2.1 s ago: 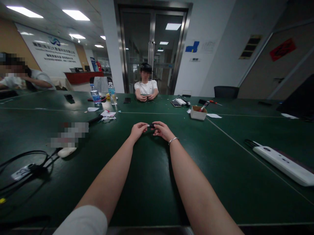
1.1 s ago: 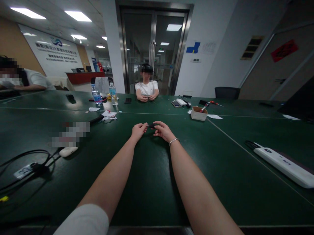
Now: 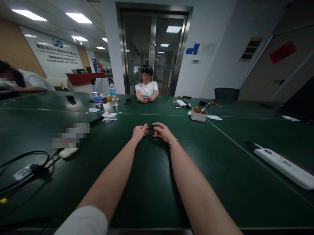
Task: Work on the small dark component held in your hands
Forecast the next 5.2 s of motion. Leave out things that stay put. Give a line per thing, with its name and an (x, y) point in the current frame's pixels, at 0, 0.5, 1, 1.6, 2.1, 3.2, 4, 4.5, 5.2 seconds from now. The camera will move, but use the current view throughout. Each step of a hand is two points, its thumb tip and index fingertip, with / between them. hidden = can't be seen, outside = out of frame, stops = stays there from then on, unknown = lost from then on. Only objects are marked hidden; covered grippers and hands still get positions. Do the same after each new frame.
left hand: (148, 124)/(147, 132) (149, 124)/(148, 131) (148, 125)/(148, 126) (148, 126)/(148, 125) (149, 127)/(150, 125) (150, 128)/(149, 125) stops

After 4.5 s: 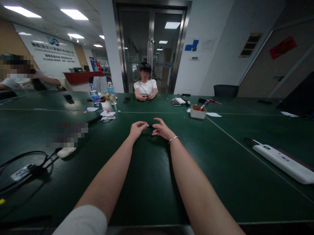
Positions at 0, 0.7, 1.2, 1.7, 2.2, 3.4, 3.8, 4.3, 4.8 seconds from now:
left hand: (148, 125)/(147, 124) (148, 124)/(146, 124) (147, 123)/(145, 124) (150, 126)/(149, 126) (145, 121)/(144, 125) (147, 123)/(146, 132) (146, 123)/(146, 131) (148, 124)/(147, 128) (147, 124)/(147, 125)

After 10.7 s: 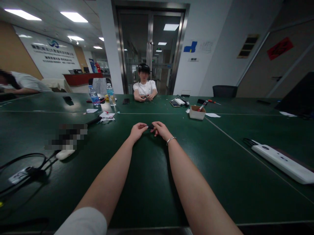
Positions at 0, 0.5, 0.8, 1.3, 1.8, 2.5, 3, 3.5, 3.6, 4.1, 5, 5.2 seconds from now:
left hand: (148, 128)/(146, 125) (148, 127)/(146, 125) (148, 126)/(146, 125) (147, 126)/(146, 125) (148, 126)/(147, 127) (143, 123)/(143, 130) (146, 124)/(146, 130) (147, 126)/(147, 124) stops

